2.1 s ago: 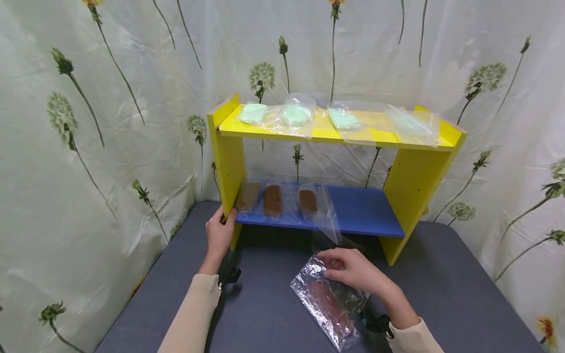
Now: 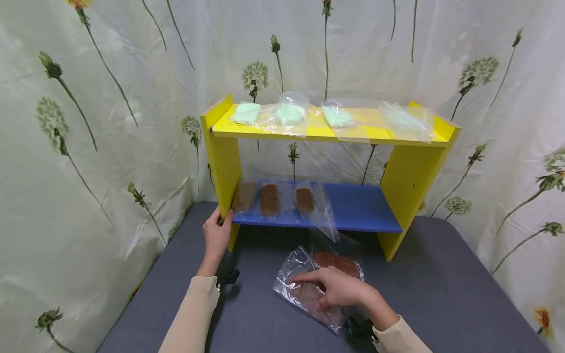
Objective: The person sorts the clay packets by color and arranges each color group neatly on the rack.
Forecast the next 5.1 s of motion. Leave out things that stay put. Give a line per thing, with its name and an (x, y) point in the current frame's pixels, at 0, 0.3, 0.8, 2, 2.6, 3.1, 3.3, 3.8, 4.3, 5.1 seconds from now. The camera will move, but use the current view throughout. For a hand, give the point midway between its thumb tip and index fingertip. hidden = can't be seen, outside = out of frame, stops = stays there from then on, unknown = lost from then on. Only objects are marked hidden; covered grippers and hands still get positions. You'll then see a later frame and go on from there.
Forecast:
brown clay packet in clear plastic: (313, 297) (310, 281) (311, 238) (332, 199) (330, 204) (330, 205) (331, 204) (336, 204) stops
right hand: (303, 296) (299, 279) (311, 241) (332, 193) (330, 201) (329, 203) (329, 201) (335, 198) (330, 227) (324, 266)

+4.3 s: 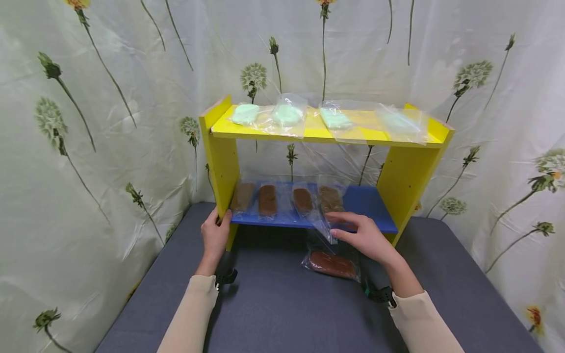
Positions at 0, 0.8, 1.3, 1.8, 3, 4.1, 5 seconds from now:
brown clay packet in clear plastic: (333, 265) (331, 261) (330, 261) (327, 263) (322, 252) (356, 199) (361, 172)
right hand: (327, 227) (321, 266) (323, 267) (320, 267) (318, 254) (354, 191) (362, 174)

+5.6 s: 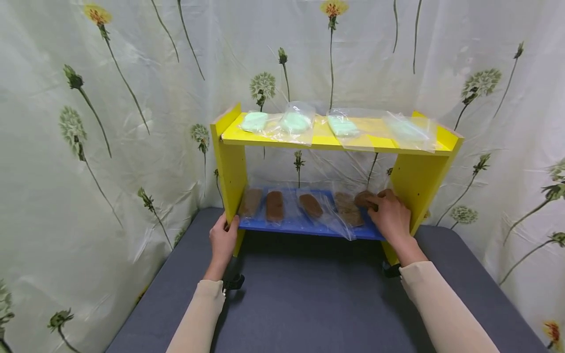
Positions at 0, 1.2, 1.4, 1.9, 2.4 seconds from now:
right hand: (369, 203) (364, 207) (365, 204) (378, 209) (372, 234)

